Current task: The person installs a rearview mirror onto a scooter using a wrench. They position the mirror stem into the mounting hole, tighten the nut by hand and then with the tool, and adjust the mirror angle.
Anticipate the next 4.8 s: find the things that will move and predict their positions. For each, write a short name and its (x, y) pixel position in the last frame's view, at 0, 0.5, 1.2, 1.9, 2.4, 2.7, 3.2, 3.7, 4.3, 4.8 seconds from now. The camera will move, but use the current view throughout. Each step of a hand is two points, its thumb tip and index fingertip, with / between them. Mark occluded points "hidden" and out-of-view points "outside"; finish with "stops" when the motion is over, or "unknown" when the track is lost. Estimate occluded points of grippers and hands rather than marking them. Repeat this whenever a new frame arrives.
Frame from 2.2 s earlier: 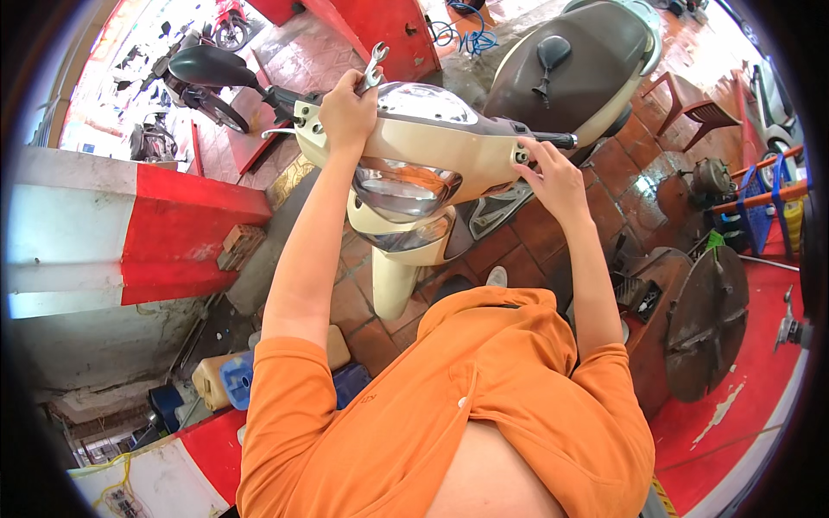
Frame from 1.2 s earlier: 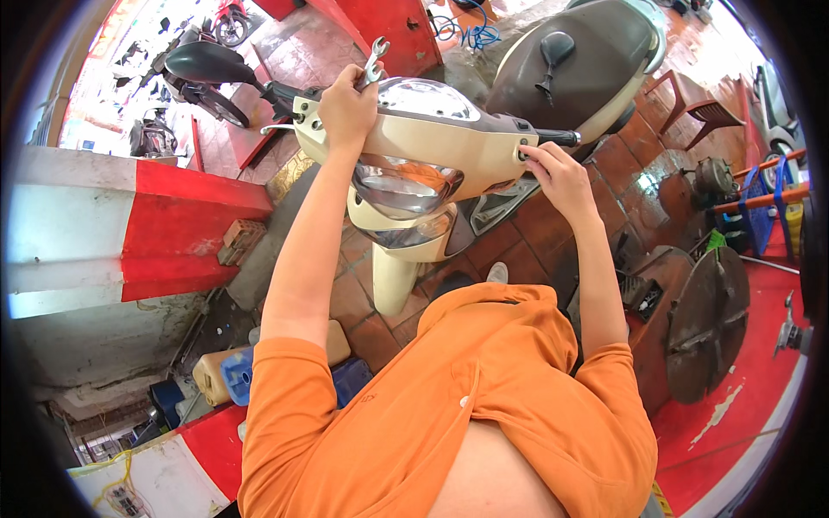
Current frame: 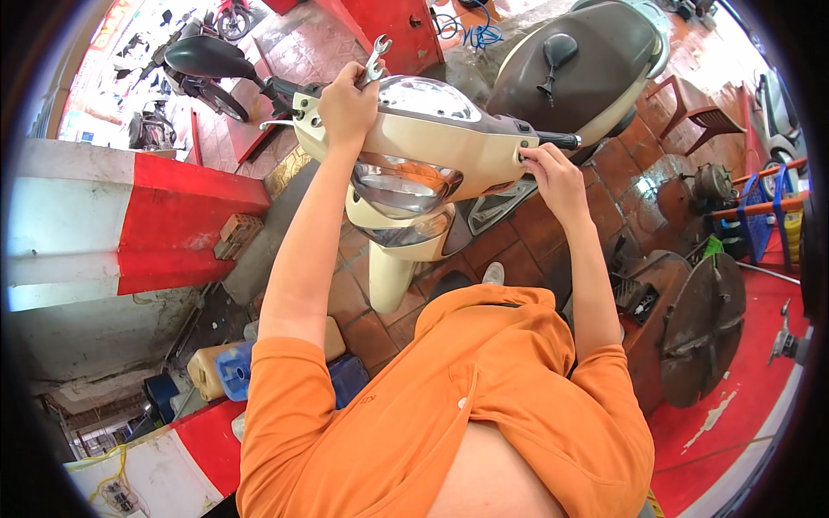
black rearview mirror: (558, 53) (558, 53) (558, 53) (558, 53) (558, 53) (558, 53) (557, 56) (657, 86) (631, 113) (645, 121)
silver open-end wrenches: (373, 63) (372, 64) (374, 64) (377, 72) (389, 78) (364, 91) (358, 92) (377, 78) stops
left hand: (381, 70)/(367, 78) (381, 70)/(367, 77) (381, 70)/(368, 76) (380, 79)/(369, 80) (385, 95)/(378, 85) (368, 97)/(358, 99) (364, 93)/(355, 103) (380, 88)/(371, 87) stops
right hand: (527, 161)/(528, 152) (527, 162)/(527, 155) (528, 162)/(529, 155) (520, 193)/(535, 165) (587, 121)/(585, 121) (552, 83)/(562, 93) (548, 83)/(553, 92) (604, 130)/(594, 129) (577, 150)/(569, 152) (583, 153)/(575, 149)

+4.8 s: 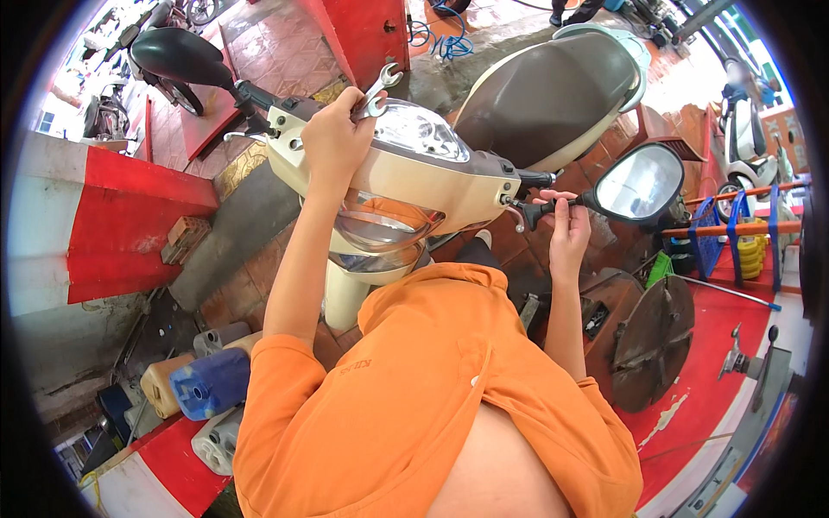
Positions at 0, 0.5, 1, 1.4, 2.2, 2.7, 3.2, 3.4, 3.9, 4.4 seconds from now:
black rearview mirror: (632, 184) (628, 194) (583, 217) (518, 307) (625, 223) (619, 215) (615, 233) (587, 287) (568, 313) (576, 306)
silver open-end wrenches: (372, 96) (378, 100) (377, 94) (369, 98) (371, 96) (524, 182) (528, 209) (524, 217) (520, 212) (518, 197)
left hand: (371, 110)/(362, 106) (373, 114)/(365, 107) (374, 111)/(366, 104) (370, 111)/(362, 106) (376, 104)/(362, 105) (500, 176)/(506, 167) (521, 212)/(529, 202) (517, 218)/(525, 209) (513, 218)/(521, 209) (510, 214)/(521, 204)
right hand: (563, 199)/(554, 193) (558, 202)/(550, 195) (546, 211)/(536, 207) (520, 235)/(517, 228) (560, 207)/(551, 206) (565, 190)/(559, 204) (562, 205)/(559, 189) (537, 249)/(561, 226) (587, 358)/(601, 307) (583, 345)/(567, 333)

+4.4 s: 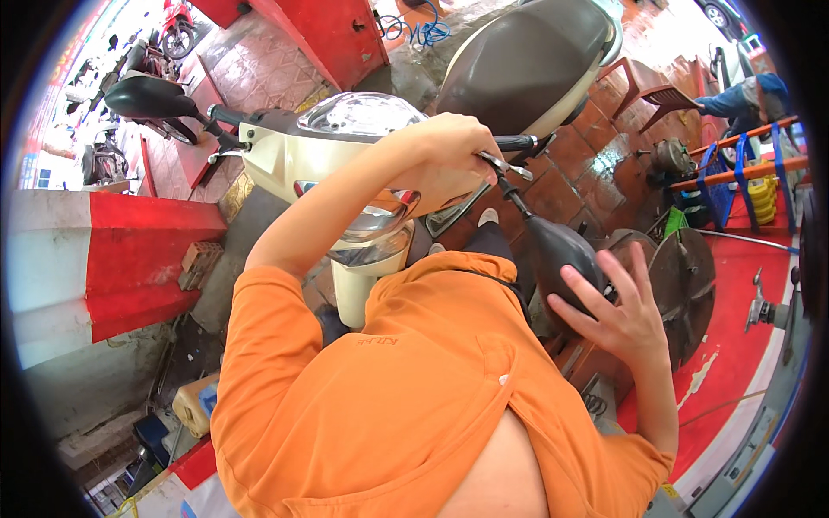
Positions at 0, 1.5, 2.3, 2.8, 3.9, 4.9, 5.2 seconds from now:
black rearview mirror: (560, 262) (576, 77) (606, 138) (607, 209) (572, 266) (569, 271) (562, 234)
silver open-end wrenches: (494, 162) (530, 132) (535, 150) (510, 151) (510, 173) (495, 219) (484, 215)
left hand: (487, 180)/(499, 168) (546, 147)/(526, 135) (538, 176)/(534, 161) (500, 165)/(502, 155) (500, 190)/(508, 180) (512, 233)/(513, 208) (505, 241)/(500, 213)
right hand: (583, 306)/(562, 295) (624, 102)/(621, 76) (586, 165)/(565, 121) (556, 195)/(573, 173) (498, 170)/(480, 141) (499, 179)/(498, 160) (495, 171)/(505, 166)

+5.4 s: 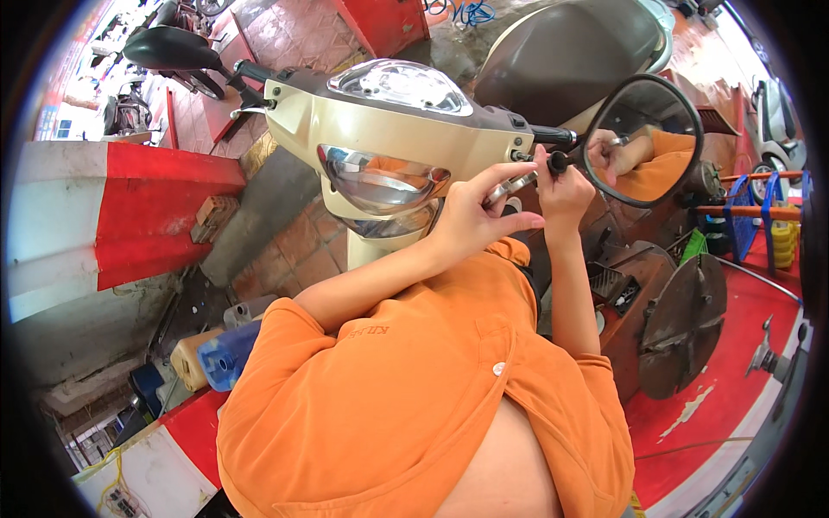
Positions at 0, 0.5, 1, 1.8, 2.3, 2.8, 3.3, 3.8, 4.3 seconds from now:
black rearview mirror: (636, 142) (553, 65) (571, 93) (617, 89) (646, 219) (618, 256) (592, 281) (523, 161) (614, 76)
silver open-end wrenches: (505, 189) (493, 112) (496, 23) (623, 113) (665, 160) (566, 68) (585, 187) (470, 94) (557, 66)
left hand: (536, 226)/(531, 170) (544, 164)/(529, 122) (566, 81)/(572, 50) (646, 58)/(644, 36) (646, 221)/(666, 164) (591, 127)/(576, 97) (568, 235)/(610, 198) (526, 160)/(543, 124) (610, 48)/(609, 77)
right hand: (535, 158)/(546, 162) (525, 143)/(535, 144) (529, 143)/(533, 145) (534, 164)/(534, 152) (537, 158)/(551, 153) (531, 171)/(537, 155) (545, 162)/(555, 156) (527, 150)/(539, 152) (542, 159)/(535, 140)

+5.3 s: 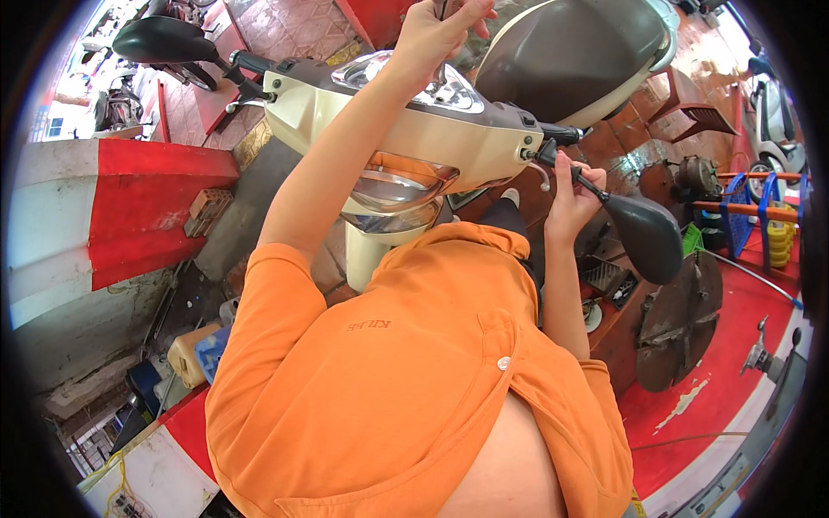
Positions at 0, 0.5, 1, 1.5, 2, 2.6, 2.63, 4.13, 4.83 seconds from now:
black rearview mirror: (640, 234) (635, 244) (638, 240) (638, 93) (629, 86) (542, 60) (538, 60) (656, 150) (628, 249)
silver open-end wrenches: (440, 28) (442, 25) (446, 26) (450, 13) (457, 13) (459, 5) (458, 5) (456, 10) (467, 11)
left hand: (480, 0)/(488, 19) (481, 1)/(486, 20) (487, 3)/(489, 23) (487, 4)/(494, 19) (492, 11)/(494, 28) (489, 10)/(489, 19) (489, 9)/(489, 19) (489, 9)/(483, 30) (499, 17)/(496, 41)
right hand: (560, 158)/(577, 176) (557, 161)/(574, 179) (563, 161)/(576, 176) (552, 147)/(555, 130) (577, 108)/(558, 119) (530, 119)/(534, 120) (530, 122)/(535, 121) (577, 148)/(571, 133) (564, 177)/(570, 169)

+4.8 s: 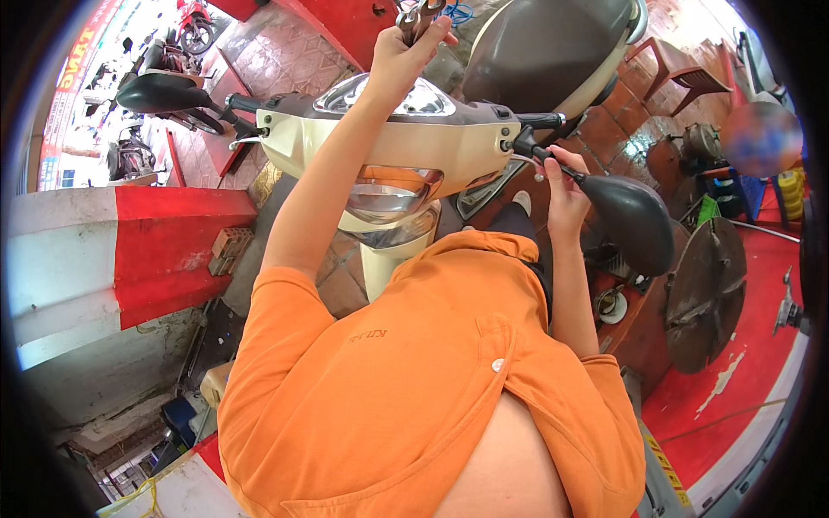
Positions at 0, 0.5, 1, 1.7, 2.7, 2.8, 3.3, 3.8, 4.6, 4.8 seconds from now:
black rearview mirror: (627, 220) (626, 220) (622, 230) (627, 97) (488, 229) (531, 261) (628, 209) (638, 174) (637, 179) (636, 186)
silver open-end wrenches: (417, 23) (421, 24) (423, 25) (429, 28) (436, 30) (432, 31) (444, 39) (552, 121) (562, 142) (562, 135)
left hand: (445, 21)/(452, 44) (447, 22)/(453, 46) (450, 24)/(456, 49) (454, 32)/(456, 49) (458, 33)/(457, 53) (459, 34)/(457, 54) (477, 51)/(471, 38) (548, 173)/(586, 118) (541, 158)/(570, 136) (541, 159)/(571, 130)
right hand: (548, 161)/(552, 152) (549, 162)/(551, 151) (548, 165)/(552, 153) (547, 119)/(552, 105) (501, 154)/(505, 146) (517, 166)/(518, 155) (562, 163)/(563, 156) (565, 152)/(564, 141) (565, 143)/(566, 120) (568, 136)/(570, 117)

